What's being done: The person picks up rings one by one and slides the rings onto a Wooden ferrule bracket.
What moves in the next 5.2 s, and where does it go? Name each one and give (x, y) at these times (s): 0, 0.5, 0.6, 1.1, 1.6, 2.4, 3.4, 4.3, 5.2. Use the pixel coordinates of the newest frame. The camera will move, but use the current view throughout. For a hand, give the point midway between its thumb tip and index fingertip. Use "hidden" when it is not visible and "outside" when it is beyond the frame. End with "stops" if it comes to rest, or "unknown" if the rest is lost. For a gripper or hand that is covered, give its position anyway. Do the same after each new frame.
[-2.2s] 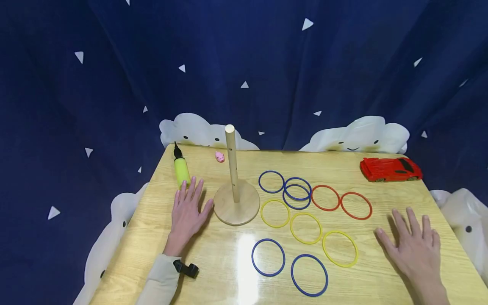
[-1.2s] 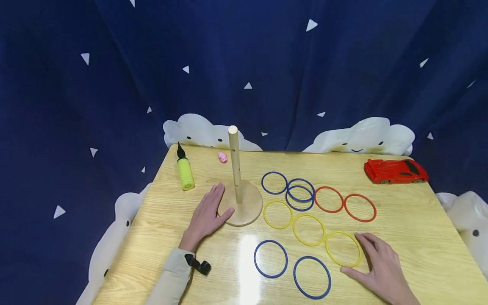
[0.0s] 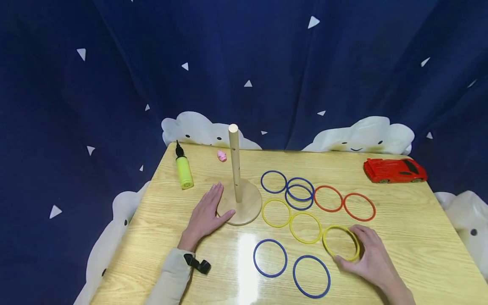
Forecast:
yellow plastic ring: (341, 243) (337, 222) (335, 218) (320, 180) (294, 148) (248, 132) (243, 188) (240, 198) (240, 197)
right hand: (344, 245) (341, 224) (338, 218) (324, 181) (299, 148) (255, 134) (246, 187) (244, 196) (276, 197)

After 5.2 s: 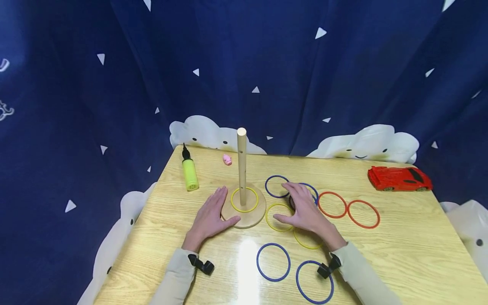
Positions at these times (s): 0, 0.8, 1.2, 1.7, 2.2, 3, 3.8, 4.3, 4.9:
yellow plastic ring: (309, 235) (309, 235) (310, 233) (310, 234) (311, 233) (312, 230) (319, 208) (304, 172) (274, 132)
right hand: (280, 200) (312, 225) (310, 232) (312, 233) (313, 233) (314, 231) (322, 209) (307, 173) (280, 134)

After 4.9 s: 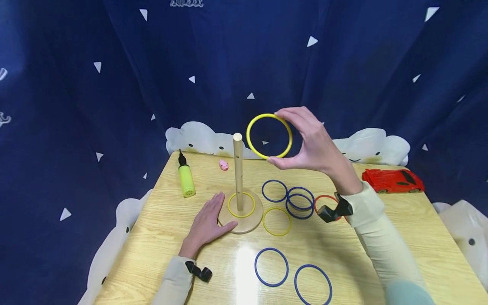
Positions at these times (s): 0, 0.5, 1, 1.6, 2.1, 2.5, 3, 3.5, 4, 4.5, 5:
yellow plastic ring: (269, 136) (253, 137) (247, 153) (245, 180) (245, 197) (245, 201) stops
right hand: (275, 138) (258, 138) (252, 154) (249, 180) (248, 195) (249, 200) (270, 195) (327, 201) (360, 215) (362, 218) (361, 220)

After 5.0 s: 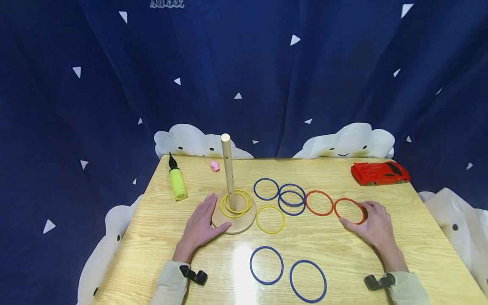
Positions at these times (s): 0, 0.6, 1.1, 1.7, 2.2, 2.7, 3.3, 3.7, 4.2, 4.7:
red plastic ring: (349, 212) (351, 209) (347, 203) (332, 190) (306, 172) (275, 149) (236, 143) (234, 168) (238, 203) (239, 209)
right hand: (352, 213) (354, 210) (350, 204) (335, 191) (310, 173) (279, 152) (241, 145) (239, 169) (241, 203) (241, 209)

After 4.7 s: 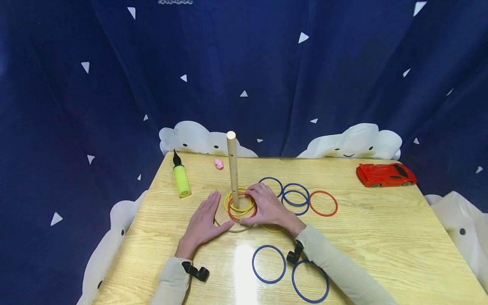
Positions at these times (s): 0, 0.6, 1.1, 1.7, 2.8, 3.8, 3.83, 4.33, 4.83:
red plastic ring: (323, 203) (323, 203) (323, 204) (325, 205) (327, 204) (322, 189) (321, 189) (310, 177) (299, 162)
right hand: (245, 207) (292, 197) (324, 203) (328, 206) (331, 207) (326, 191) (326, 191) (316, 179) (305, 165)

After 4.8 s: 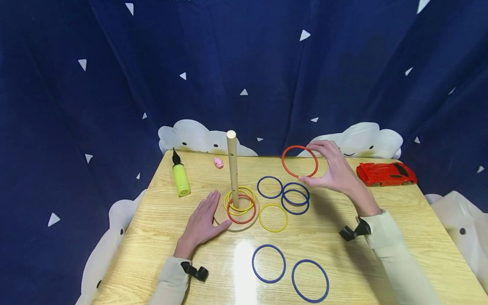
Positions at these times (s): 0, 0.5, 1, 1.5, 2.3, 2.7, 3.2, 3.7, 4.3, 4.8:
red plastic ring: (300, 162) (280, 139) (257, 127) (242, 142) (237, 188) (237, 200) (234, 203) stops
right hand: (306, 165) (287, 142) (264, 130) (249, 144) (242, 188) (241, 200) (243, 201) (261, 196) (290, 192) (298, 196)

